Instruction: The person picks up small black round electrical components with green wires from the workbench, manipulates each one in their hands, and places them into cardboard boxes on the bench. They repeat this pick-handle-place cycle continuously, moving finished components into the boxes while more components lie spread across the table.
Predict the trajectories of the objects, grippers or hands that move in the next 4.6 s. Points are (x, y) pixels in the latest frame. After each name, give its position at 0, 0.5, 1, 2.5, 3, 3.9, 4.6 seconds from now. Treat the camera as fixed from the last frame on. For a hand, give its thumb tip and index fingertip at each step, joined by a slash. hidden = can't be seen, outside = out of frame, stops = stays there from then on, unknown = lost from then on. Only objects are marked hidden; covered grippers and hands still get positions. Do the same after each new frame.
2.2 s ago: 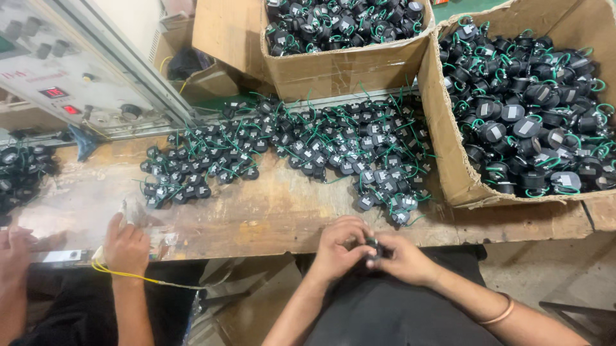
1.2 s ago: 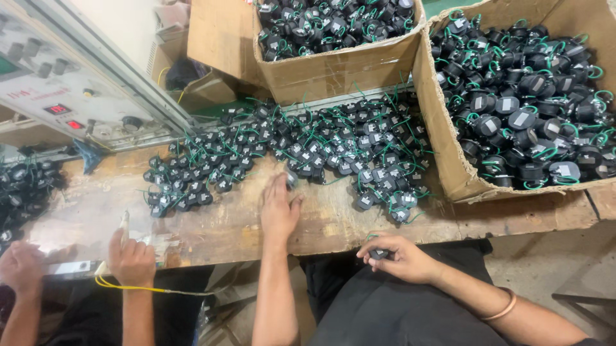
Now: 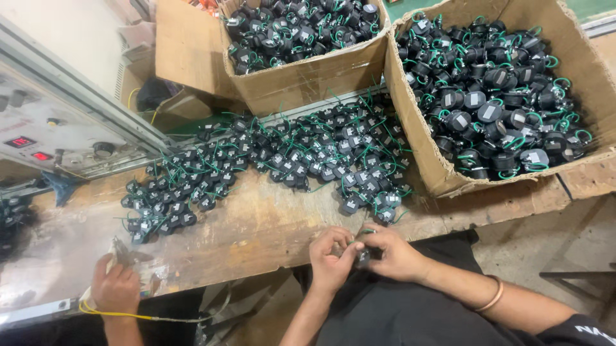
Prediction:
black round component with green wire: (362, 257) (409, 242) (395, 251) hidden hidden hidden hidden
black round component with green wire: hidden hidden hidden (317, 203) (304, 218) stops
left hand: (363, 244)/(346, 245) (272, 218)/(273, 220) (388, 252)/(384, 240) (317, 203)/(304, 188) (290, 221)/(283, 210) (365, 253)/(351, 252) (310, 227)/(311, 223)
right hand: (357, 265)/(356, 251) (387, 262)/(398, 246) (383, 269)/(380, 255) (406, 232)/(402, 227) (367, 264)/(362, 261) (363, 269)/(363, 251) (369, 260)/(355, 239)

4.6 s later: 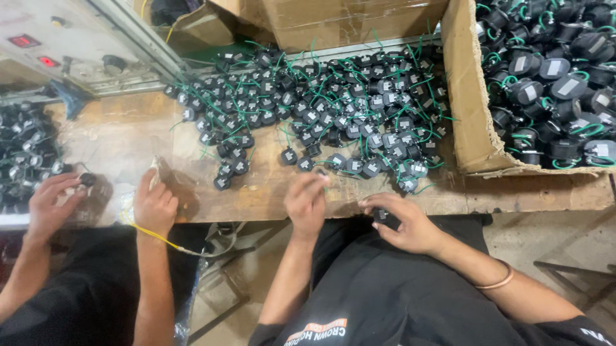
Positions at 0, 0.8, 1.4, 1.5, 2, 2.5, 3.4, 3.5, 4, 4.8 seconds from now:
black round component with green wire: (383, 216) (380, 218) (379, 203) (380, 218) (380, 219) hidden hidden hidden hidden (386, 199)
black round component with green wire: (321, 176) (344, 192) (362, 206) (369, 217) (364, 224) (392, 213) (402, 209) (398, 210) (401, 215) (414, 193)
black round component with green wire: (289, 157) (289, 157) (289, 157) (289, 157) (289, 157) (287, 163) (386, 206) (383, 206) (383, 209) (400, 187)
black round component with green wire: (306, 164) (306, 164) (306, 164) (306, 164) (306, 164) (306, 164) (306, 164) (306, 164) (306, 164) (326, 190)
left hand: (322, 183)/(324, 180) (368, 214)/(349, 203) (343, 199)/(352, 191) (366, 202)/(371, 196) (366, 215)/(353, 208) (288, 155)/(278, 142) (360, 203)/(373, 196) (363, 206)/(369, 199) (336, 182)/(331, 177) (319, 188)/(319, 183)
right hand: (375, 225)/(366, 202) (368, 229)/(367, 211) (369, 225)/(365, 186) (365, 229)/(360, 198) (365, 231)/(361, 213) (368, 226)/(376, 214) (375, 219)/(376, 197) (373, 217)/(374, 197) (374, 220)/(377, 197) (391, 201)/(387, 180)

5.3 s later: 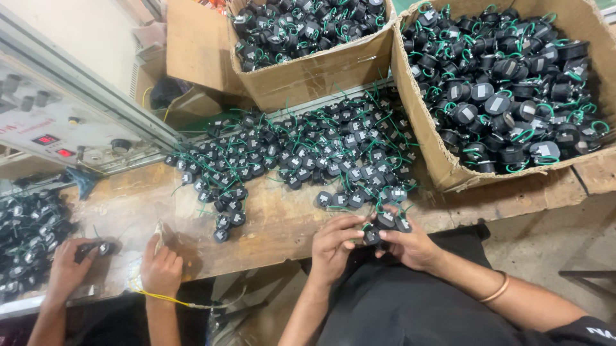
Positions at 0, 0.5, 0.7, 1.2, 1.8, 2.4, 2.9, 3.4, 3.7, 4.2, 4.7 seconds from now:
black round component with green wire: (403, 225) (400, 231) (400, 230) (404, 221) (403, 216) (467, 184) hidden hidden hidden hidden hidden
black round component with green wire: (386, 220) (382, 228) (382, 227) (390, 216) (391, 205) (450, 171) hidden hidden hidden hidden hidden
black round component with green wire: (371, 235) (367, 245) (367, 243) (372, 225) (382, 214) (433, 167) hidden hidden hidden hidden hidden
black round component with green wire: (294, 182) (294, 182) (292, 186) (275, 207) (367, 223) (418, 176) hidden hidden hidden hidden hidden
black round component with green wire: hidden hidden hidden (285, 179) (285, 179) (285, 179) (277, 202) (370, 235) (370, 239) (383, 234) (382, 225)
black round component with green wire: hidden hidden hidden hidden hidden hidden hidden hidden hidden (284, 140) (308, 178)
left hand: (359, 240)/(358, 232) (295, 194)/(291, 193) (301, 189)/(288, 177) (262, 205)/(231, 203) (350, 226)/(350, 219) (274, 185)/(269, 180) (283, 194)/(277, 186) (362, 222)/(361, 219) (365, 237)/(354, 231) (295, 147)/(288, 136) (306, 170)/(309, 169)
right hand: (381, 234)/(375, 209) (380, 245)/(370, 220) (381, 242)/(368, 221) (384, 230)/(375, 206) (377, 227)/(379, 200) (423, 191)/(430, 161) (498, 29)/(512, 4) (366, 256)/(353, 226) (367, 251)/(367, 237) (376, 243)/(365, 225) (373, 241)/(367, 208)

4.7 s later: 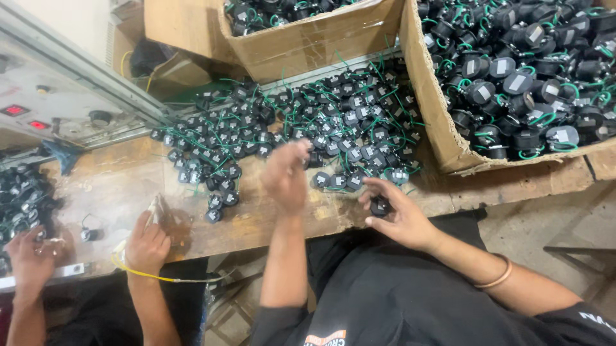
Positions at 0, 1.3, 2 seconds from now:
black round component with green wire: (380, 206) (383, 202) (375, 223)
black round component with green wire: (305, 157) (295, 161) (359, 224)
left hand: (303, 148)/(306, 147) (299, 151)/(296, 148) (357, 205)/(344, 201)
right hand: (369, 222)/(365, 188) (365, 215)/(362, 187) (356, 236)/(354, 219)

